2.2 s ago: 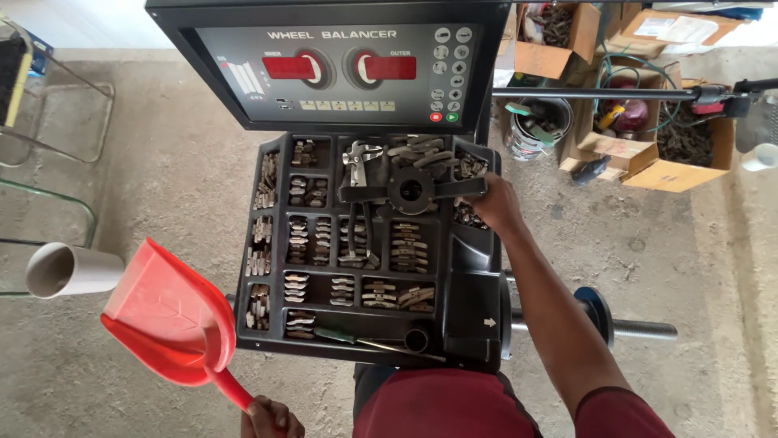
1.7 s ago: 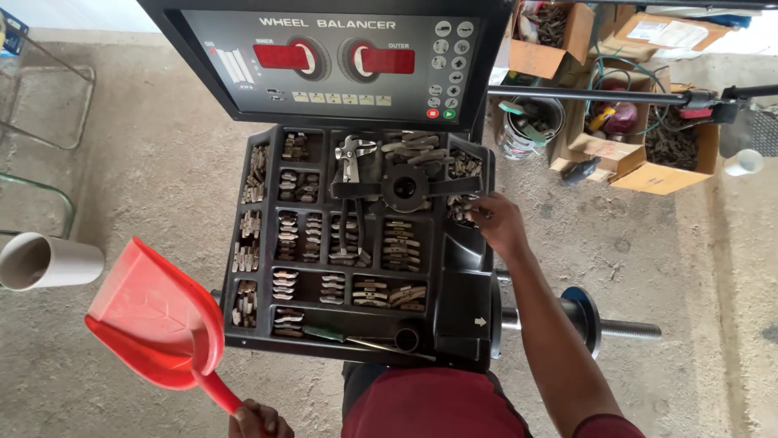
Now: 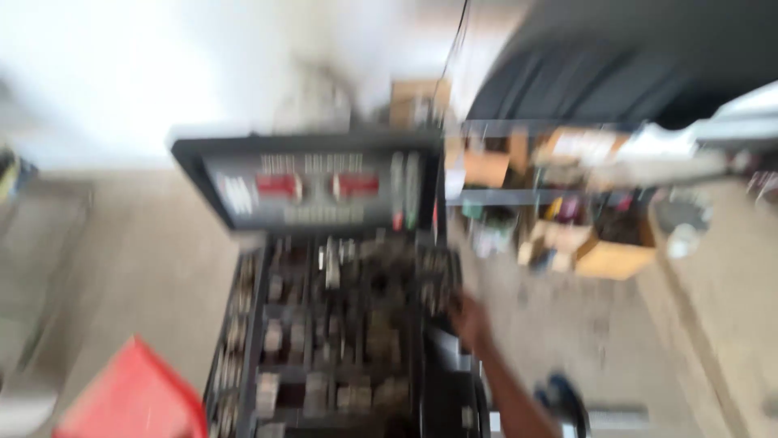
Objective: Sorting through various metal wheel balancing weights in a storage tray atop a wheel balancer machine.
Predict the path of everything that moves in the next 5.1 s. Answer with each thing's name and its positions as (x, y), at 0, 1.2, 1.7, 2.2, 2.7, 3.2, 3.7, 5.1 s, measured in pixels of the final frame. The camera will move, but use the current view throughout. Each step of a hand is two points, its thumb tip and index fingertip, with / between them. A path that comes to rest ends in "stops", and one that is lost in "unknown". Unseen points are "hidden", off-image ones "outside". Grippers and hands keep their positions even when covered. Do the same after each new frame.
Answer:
red plastic dustpan: hidden hidden hidden (196, 397) (192, 392) (190, 398) (196, 395) (217, 386)
small metal wheel weight: hidden (473, 283) (485, 303) (499, 325) (484, 317) (473, 311) (476, 308) (467, 300)
right hand: (448, 303)/(450, 298) (465, 281)/(462, 281) (449, 280)/(440, 276) (497, 320)/(493, 316) (471, 314)/(472, 314) (461, 311)/(465, 310) (462, 310)/(466, 305) (458, 299)/(460, 295)

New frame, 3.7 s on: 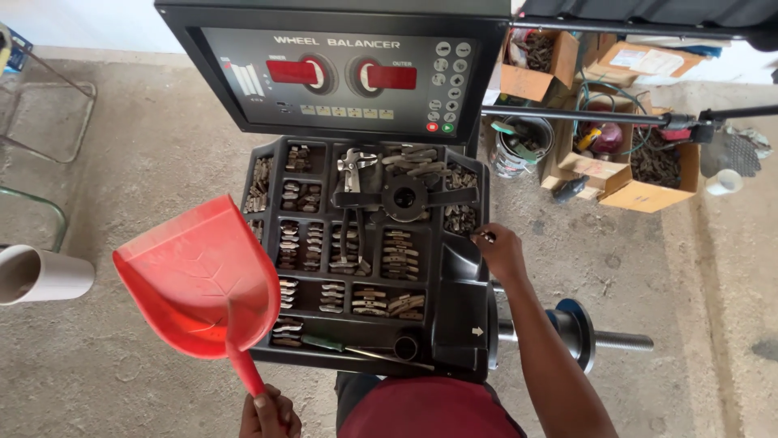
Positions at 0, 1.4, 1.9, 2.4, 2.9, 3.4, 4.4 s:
red plastic dustpan: (202, 286) (222, 280) (271, 269) (181, 315) (184, 328) (169, 319) (350, 214)
small metal wheel weight: (487, 236) (481, 227) (493, 252) hidden hidden hidden hidden
left hand: (258, 396)/(277, 394) (271, 389)/(289, 387) (295, 380)/(308, 378) (266, 381)/(280, 383) (265, 391)/(281, 392) (251, 382)/(267, 378) (260, 344)/(264, 343)
right hand: (473, 236)/(478, 232) (471, 224)/(474, 220) (478, 248)/(480, 244) (448, 280)/(446, 277) (414, 292)/(417, 281) (411, 278)/(417, 269) (336, 305)/(339, 309)

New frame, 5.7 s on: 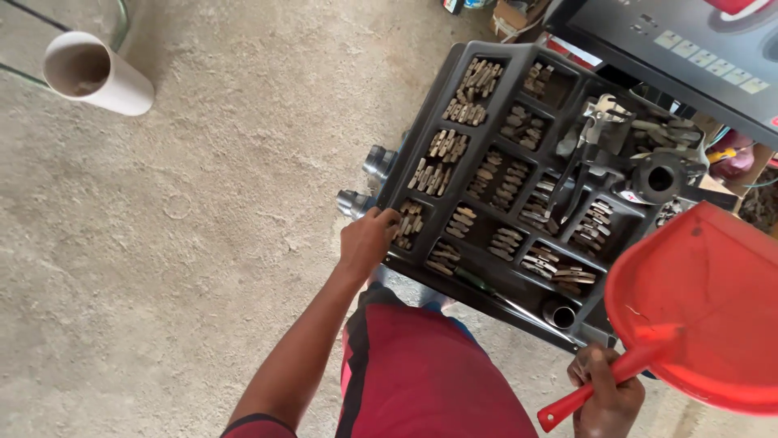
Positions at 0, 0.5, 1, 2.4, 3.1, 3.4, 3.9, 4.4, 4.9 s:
red plastic dustpan: (697, 310) (695, 303) (687, 290) (688, 279) (705, 282) (709, 288) (711, 284) (725, 307) (726, 327)
left hand: (399, 229)/(398, 220) (401, 219)/(403, 218) (397, 235)/(399, 230) (411, 231)/(388, 214) (422, 224)/(388, 207) (418, 215)/(385, 208) (412, 214)/(382, 211) (448, 258)/(452, 257) (444, 261)/(456, 257)
right hand: (595, 354)/(585, 364) (598, 348)/(592, 352) (595, 336)/(588, 345) (594, 333)/(587, 338) (594, 335)/(589, 342) (593, 336)/(586, 338) (588, 340)/(585, 346) (604, 354)/(600, 355) (603, 362)/(598, 372)

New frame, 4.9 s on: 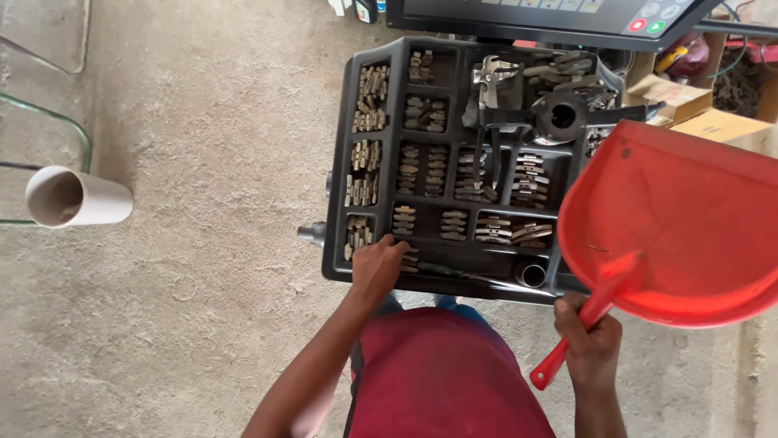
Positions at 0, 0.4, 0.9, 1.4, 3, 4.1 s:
red plastic dustpan: (663, 231) (669, 234) (687, 213) (690, 188) (710, 156) (714, 213)
left hand: (396, 254)/(407, 246) (394, 250)/(403, 242) (434, 420)/(464, 379) (340, 361)/(374, 282) (356, 264)/(358, 248) (406, 135)/(413, 129)
right hand: (560, 304)/(559, 314) (564, 306)/(565, 323) (563, 291)/(565, 307) (570, 279)/(569, 289) (561, 265)/(563, 270) (597, 274)/(611, 295)

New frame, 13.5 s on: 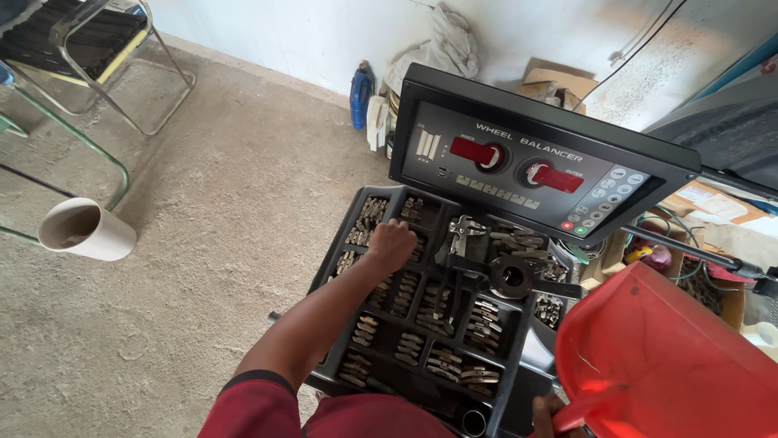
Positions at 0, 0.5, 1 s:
left hand: (403, 245)/(400, 244) (410, 236)/(403, 238) (396, 399)/(404, 405)

